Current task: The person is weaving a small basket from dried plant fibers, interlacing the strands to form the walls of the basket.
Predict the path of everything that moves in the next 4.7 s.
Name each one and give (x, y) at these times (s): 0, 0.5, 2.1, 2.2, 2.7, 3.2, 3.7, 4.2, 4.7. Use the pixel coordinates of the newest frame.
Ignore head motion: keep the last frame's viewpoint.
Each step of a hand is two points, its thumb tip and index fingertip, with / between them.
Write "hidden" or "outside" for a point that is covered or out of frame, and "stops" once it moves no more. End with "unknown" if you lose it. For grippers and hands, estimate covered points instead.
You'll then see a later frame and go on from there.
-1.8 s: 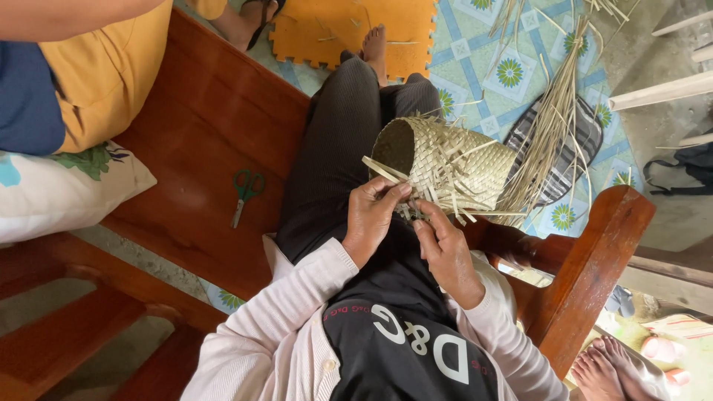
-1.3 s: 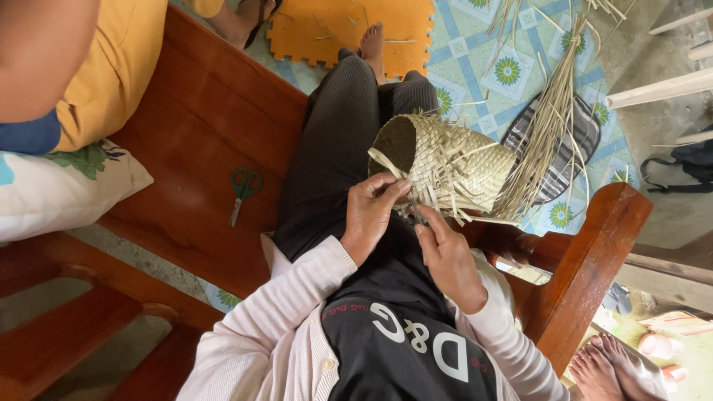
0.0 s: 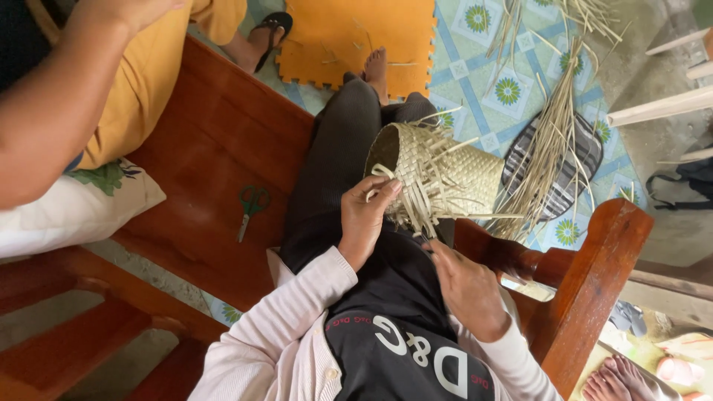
woven straw basket: (433, 176) (433, 177) (452, 195) stops
small metal weaving tool: (423, 242) (442, 273) (470, 248) (452, 236) (446, 235) (443, 234) (444, 226) (441, 224) (437, 225)
left hand: (398, 184)/(399, 185) (393, 185)/(390, 173) (424, 208)/(430, 200) (421, 207)/(429, 199) (423, 211)/(429, 207) (419, 206)/(419, 219) (432, 222)/(428, 203) (432, 221)/(428, 199) (432, 215)/(429, 198)
right hand: (434, 259)/(428, 246) (454, 290)/(446, 276) (452, 247)/(458, 241) (437, 238)/(449, 231) (436, 235)/(444, 239) (435, 234)/(440, 238) (444, 229)/(442, 237) (445, 229)/(438, 234) (438, 232)/(435, 239)

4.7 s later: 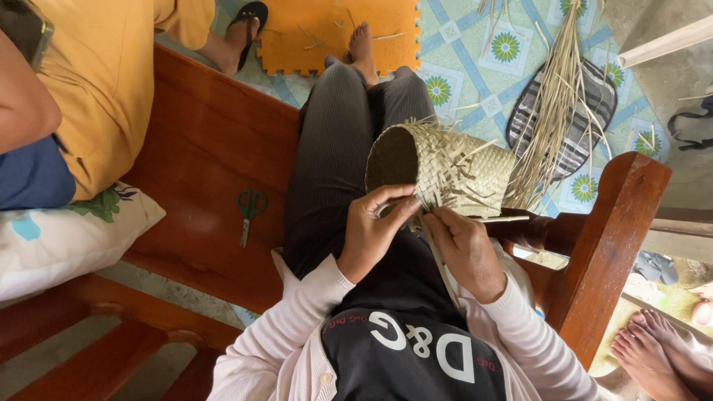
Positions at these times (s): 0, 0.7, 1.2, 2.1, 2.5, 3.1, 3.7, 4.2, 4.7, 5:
woven straw basket: (439, 174) (438, 166) (432, 165) stops
small metal weaving tool: (429, 209) (453, 212) hidden hidden (431, 206) (429, 207) (423, 212) (420, 214) stops
left hand: (419, 202)/(415, 184) (415, 200)/(414, 196) (410, 187)/(408, 195) (414, 197)/(398, 181) (414, 182)/(420, 172) (402, 187)/(429, 163) (424, 217)/(416, 211) (405, 209)/(402, 203) (397, 211)/(392, 207) (397, 210)/(393, 206)
right hand: (431, 217)/(429, 225) (444, 221)/(427, 224) (438, 223)/(429, 209) (433, 212)/(435, 207) (424, 212)/(428, 205) (421, 214)/(424, 206) (419, 214)/(422, 205) (421, 218)/(424, 211) stops

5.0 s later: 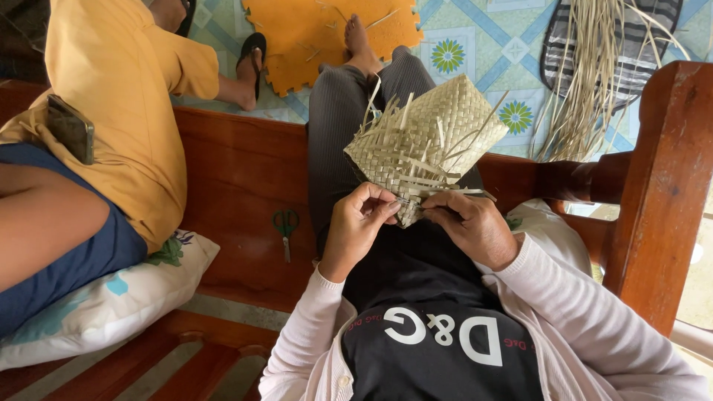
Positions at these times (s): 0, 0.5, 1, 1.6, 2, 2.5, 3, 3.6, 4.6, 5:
woven straw basket: (423, 145) (430, 146) (431, 141) (429, 140) (427, 142) (429, 144) (426, 141) (405, 140) (391, 141) (407, 141)
small metal weaving tool: (421, 205) (421, 206) hidden hidden hidden hidden hidden hidden hidden (416, 190)
left hand: (397, 204)/(393, 200) (399, 199)/(398, 197) (420, 205)/(411, 197) (399, 179)/(393, 189) (407, 178)/(401, 181) (400, 177)/(396, 176) (407, 186)/(395, 173) (394, 177)/(379, 171) (371, 171)/(359, 184) (377, 176)/(381, 194)
right hand: (427, 209)/(425, 200) (427, 209)/(423, 200) (425, 208)/(425, 199) (423, 206)/(421, 192) (422, 207)/(415, 192) (429, 216)/(411, 191) (441, 214)/(417, 193) (439, 216)/(417, 198) (486, 231)/(482, 229) (437, 196)/(422, 184)

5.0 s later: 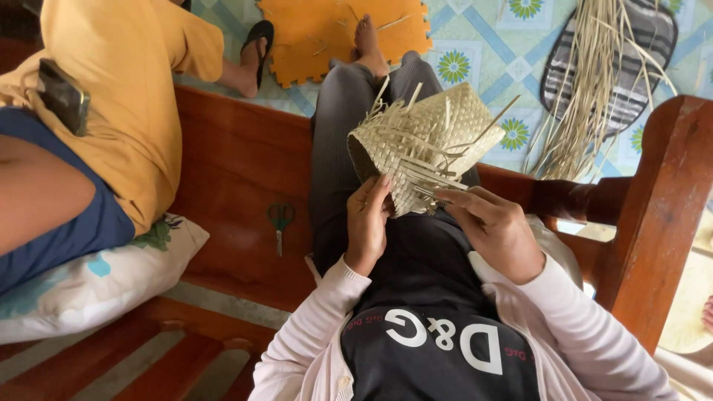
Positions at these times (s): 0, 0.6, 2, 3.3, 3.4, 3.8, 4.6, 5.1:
woven straw basket: (423, 145) (435, 147) (432, 153) (432, 154) (430, 152) (429, 152) (439, 151) (441, 152)
small metal weaving tool: (430, 194) (437, 206) (443, 208) stops
left hand: (388, 177)/(391, 195) (404, 193)/(403, 213) (407, 207)/(411, 212) (413, 213)/(418, 216) (417, 213)/(422, 217) (419, 216)/(424, 224) (422, 216)/(430, 209) (423, 215)/(419, 206)
right hand: (450, 202)/(437, 188) (454, 213)/(438, 207) (463, 210)/(443, 207) (451, 214)/(452, 208) (454, 212)/(453, 207) (454, 214)/(450, 209) (453, 210)/(454, 204) (450, 213)/(451, 210)

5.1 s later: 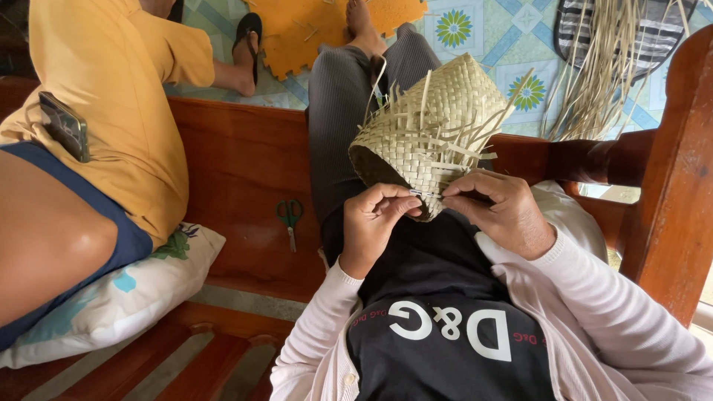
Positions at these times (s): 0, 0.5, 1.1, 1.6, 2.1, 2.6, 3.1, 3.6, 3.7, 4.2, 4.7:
woven straw basket: (428, 134) (428, 135) (427, 134) (427, 131) (427, 130) (432, 123) (432, 131) (408, 131) stops
left hand: (417, 201)/(412, 193) (417, 198)/(410, 190) (421, 199)/(412, 188) (420, 195)/(398, 187) (415, 191)/(412, 194) (406, 179)/(397, 168) (405, 168)/(400, 167) (375, 163)/(377, 156) (371, 163)/(378, 158) (385, 166)/(379, 155) (385, 175)/(364, 151)
right hand: (445, 197)/(445, 194) (447, 198)/(446, 194) (448, 199)/(447, 194) (445, 197)/(443, 190) (441, 193)/(434, 187) (437, 191)/(441, 181) (428, 197)/(432, 192) (429, 201)/(435, 194) (429, 200)/(436, 191) (433, 200)/(438, 192) (439, 202)/(443, 195)

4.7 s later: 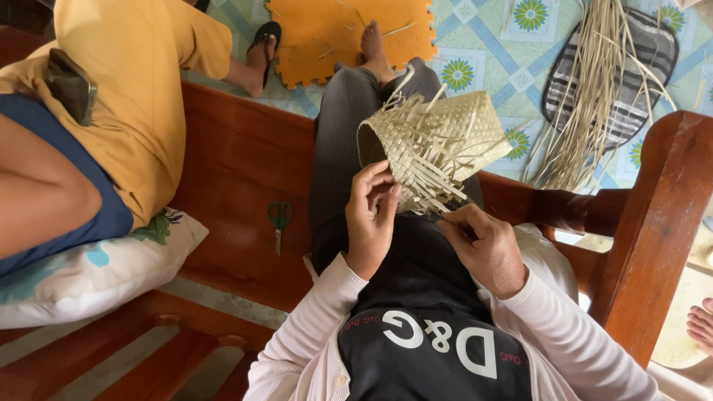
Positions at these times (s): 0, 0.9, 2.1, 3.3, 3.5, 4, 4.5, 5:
left hand: (398, 187)/(382, 161) (415, 196)/(414, 168) (410, 195)/(406, 177) (415, 206)/(422, 198) (413, 210)/(418, 207) (407, 210)/(404, 207) (407, 211)/(406, 204) (409, 208)/(410, 205)

